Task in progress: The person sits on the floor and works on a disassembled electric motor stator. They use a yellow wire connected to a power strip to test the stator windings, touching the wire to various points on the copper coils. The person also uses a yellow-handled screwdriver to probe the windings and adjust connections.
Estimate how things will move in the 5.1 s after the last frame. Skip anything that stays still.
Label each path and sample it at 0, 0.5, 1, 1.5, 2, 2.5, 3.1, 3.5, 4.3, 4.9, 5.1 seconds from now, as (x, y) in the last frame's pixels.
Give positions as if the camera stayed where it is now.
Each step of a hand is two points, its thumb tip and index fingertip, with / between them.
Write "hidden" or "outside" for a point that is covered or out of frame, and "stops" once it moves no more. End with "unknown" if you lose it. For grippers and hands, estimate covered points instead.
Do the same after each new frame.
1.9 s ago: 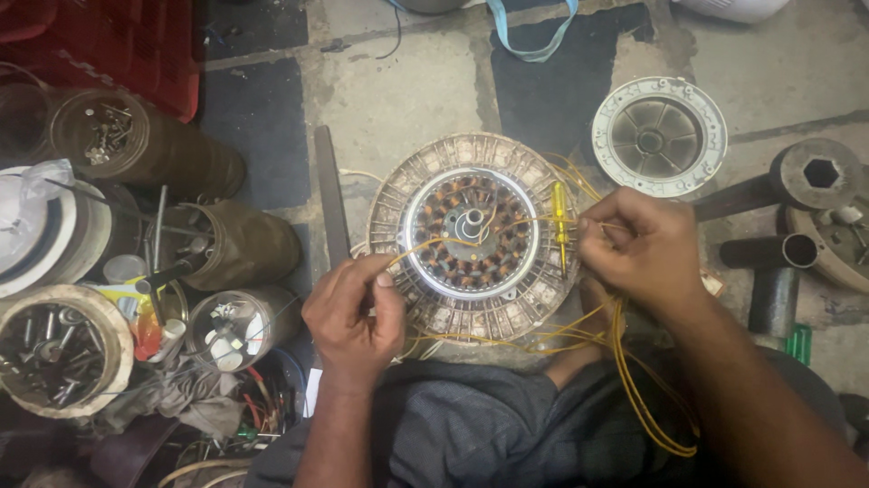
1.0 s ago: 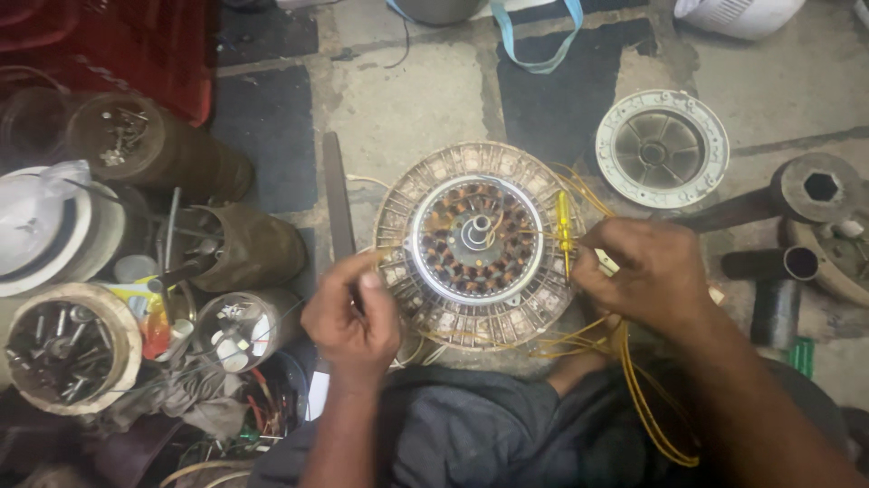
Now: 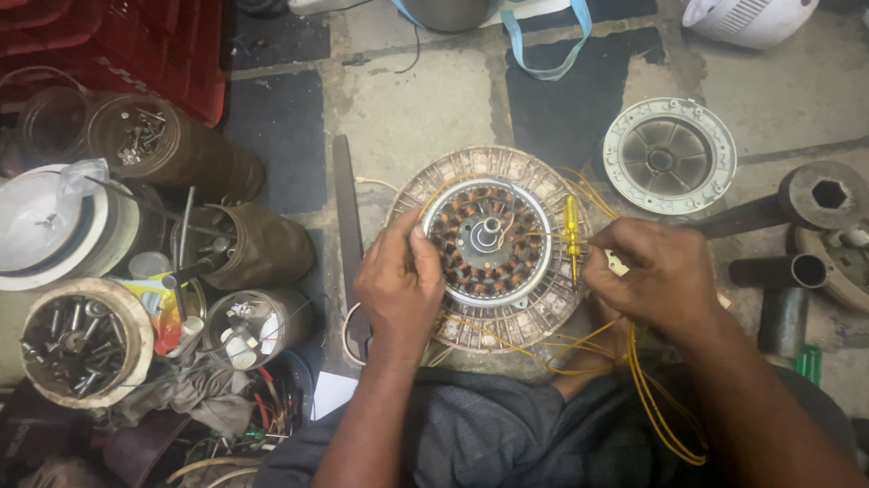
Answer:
left hand: (416, 232)/(415, 209) (418, 231)/(419, 209) (418, 232)/(418, 208) (413, 232)/(410, 209) (435, 262)/(440, 239) (438, 256)/(442, 235) (406, 229)/(404, 208) (412, 232)/(412, 211) (409, 234)/(409, 214) stops

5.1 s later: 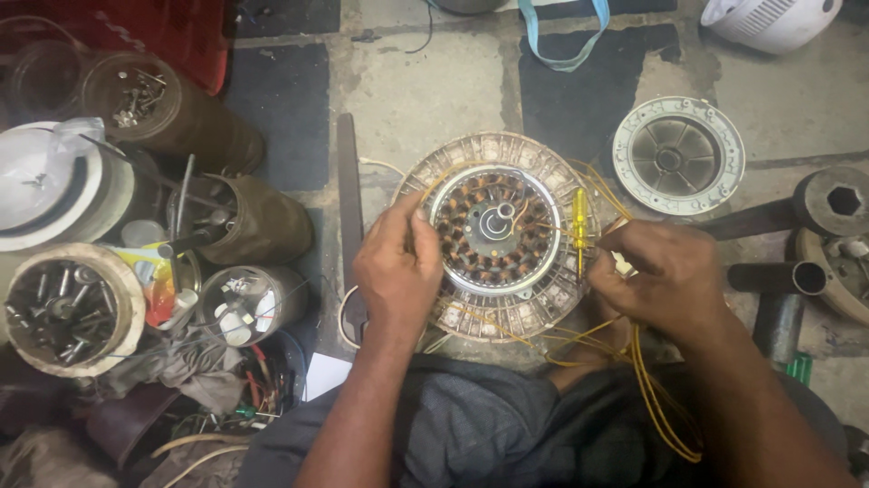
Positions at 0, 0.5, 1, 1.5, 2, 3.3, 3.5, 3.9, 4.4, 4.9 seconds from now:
yellow test wire: (638, 361) (643, 358) (641, 361) (641, 361) (639, 361) (637, 362) (638, 363) (637, 363) (643, 367) (667, 411)
left hand: (417, 215)/(417, 193) (397, 240)/(405, 221) (399, 248)/(410, 227) (401, 250)/(412, 228) (402, 248)/(411, 229) (401, 251)/(410, 230) (399, 249)/(407, 231) (399, 248)/(406, 230) (393, 253)/(403, 232) (424, 360)/(436, 366)
right hand: (599, 249)/(604, 247) (601, 247)/(608, 242) (599, 249)/(608, 246) (602, 242)/(606, 240) (600, 246)/(605, 239) (599, 243)/(605, 241) (598, 244)/(605, 241) (598, 244)/(604, 239) (607, 241)/(613, 240) (515, 373)/(523, 367)

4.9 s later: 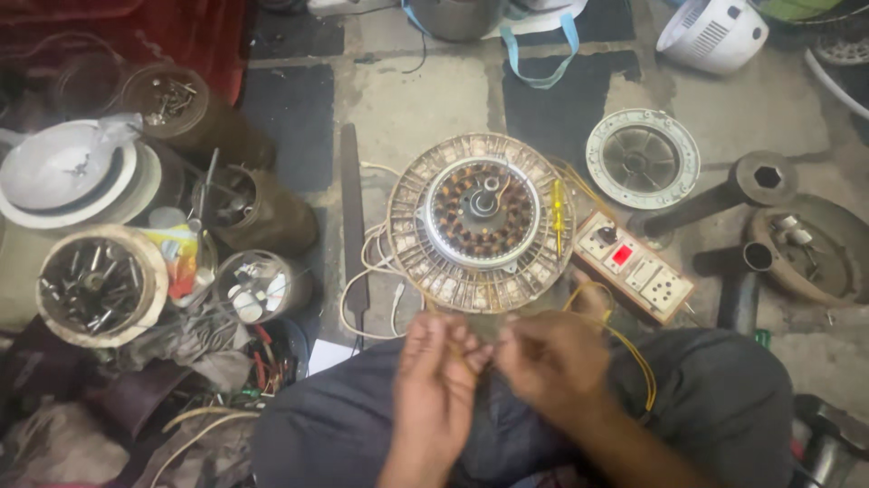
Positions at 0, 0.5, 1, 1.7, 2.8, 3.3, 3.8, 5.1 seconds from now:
yellow-handled screwdriver: (558, 211) (558, 211) (587, 219) (558, 264) (493, 258) stops
yellow test wire: (638, 355) (534, 392) (521, 360) (503, 364) stops
left hand: (429, 323)/(439, 328) (381, 261)/(396, 267) (386, 211)/(396, 206) (446, 213)/(413, 207) (445, 216)/(417, 207) stops
right hand: (509, 336)/(516, 328) (547, 247)/(559, 230) (572, 252)/(587, 233) (565, 280)/(550, 280) (462, 234)/(473, 231) stops

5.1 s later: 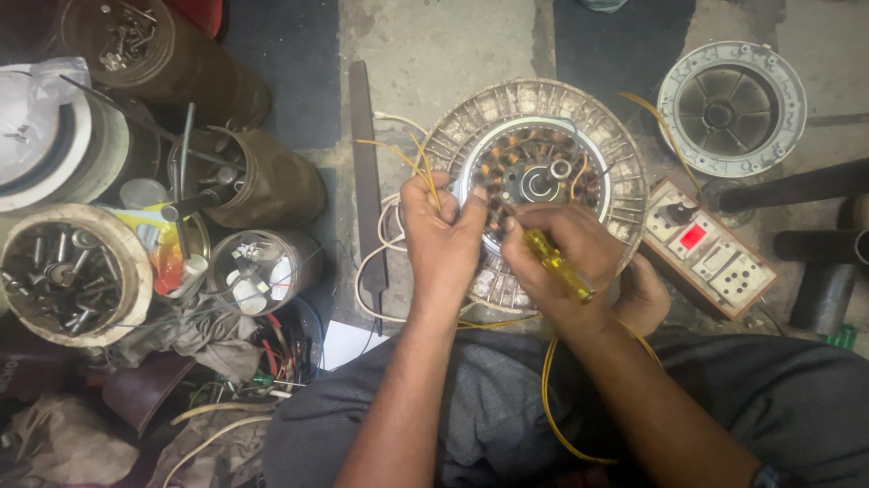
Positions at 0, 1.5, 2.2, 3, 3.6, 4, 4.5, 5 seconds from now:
yellow-handled screwdriver: (554, 263) (550, 264) (480, 321) (764, 97) (676, 117) (671, 116) stops
yellow test wire: (547, 377) (546, 376) (666, 366) (665, 349) (653, 336) stops
left hand: (479, 193)/(448, 178) (479, 193)/(448, 180) (421, 247)/(444, 243) (398, 210)/(386, 204) (426, 213)/(419, 200) (437, 212)/(432, 201) (445, 209)/(441, 201) (449, 212)/(444, 203)
right hand: (510, 224)/(525, 220) (509, 227)/(524, 224) (477, 318)/(467, 268) (710, 98)/(701, 85) (624, 127)/(615, 114) stops

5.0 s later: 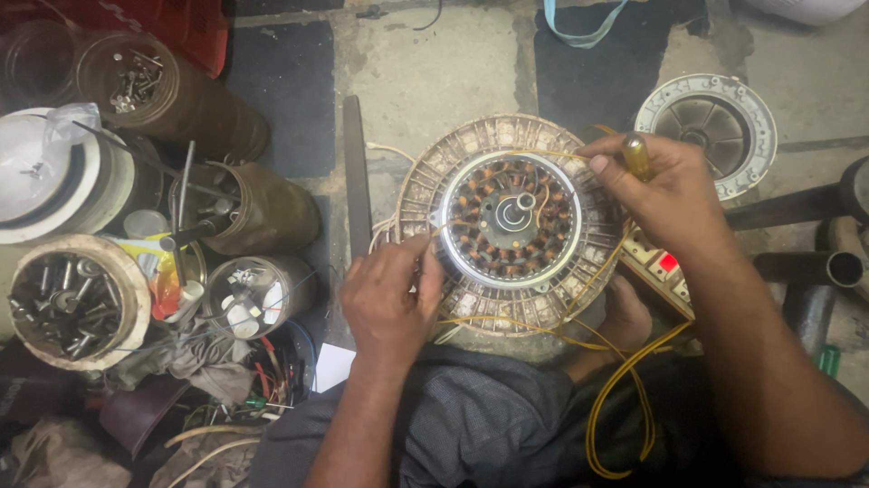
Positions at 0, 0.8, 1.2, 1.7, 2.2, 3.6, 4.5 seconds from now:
yellow-handled screwdriver: (635, 157) (633, 159) (633, 161) (793, 198) (727, 250) (718, 247) (732, 251)
right hand: (596, 165)/(588, 155) (595, 167)/(588, 158) (595, 169)/(588, 161) (704, 183)/(698, 176) (658, 223)/(652, 215) (653, 222)/(648, 211) (670, 224)/(662, 215)

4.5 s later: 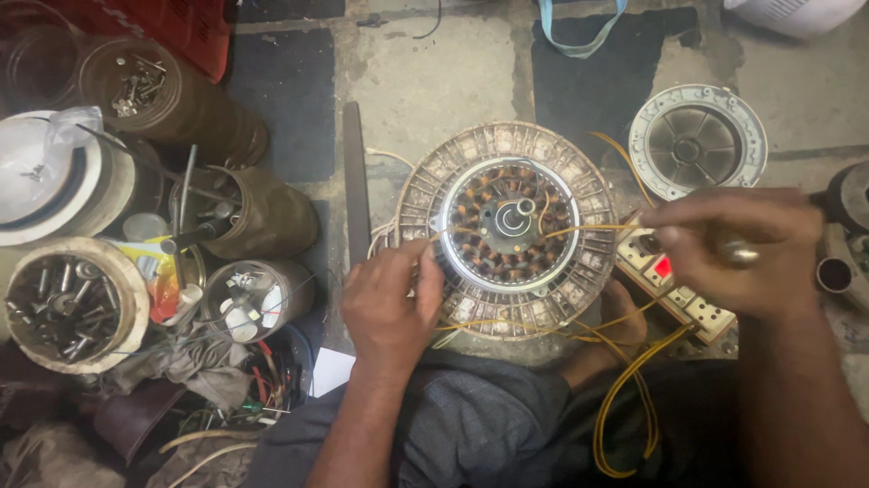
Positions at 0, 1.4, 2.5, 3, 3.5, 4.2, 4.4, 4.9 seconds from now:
yellow-handled screwdriver: (733, 249) (660, 282) (628, 236) (608, 237) (680, 208) (649, 242) (642, 245) (631, 248)
yellow test wire: (630, 371) (542, 375) (539, 313) (520, 313) (534, 328) (537, 337) stops
left hand: (424, 251)/(420, 245) (377, 257)/(385, 251) (402, 177)/(417, 195) (416, 180)/(433, 201) (422, 186)/(438, 203) (439, 189)/(453, 204) (439, 191)/(457, 202) (441, 195)/(461, 193)
right hand: (672, 222)/(664, 214) (708, 278)/(630, 260) (584, 193)/(587, 184) (569, 199)/(576, 186) (623, 180)/(625, 181) (589, 205)/(599, 207) (582, 211)/(593, 211) (576, 212)/(590, 203)

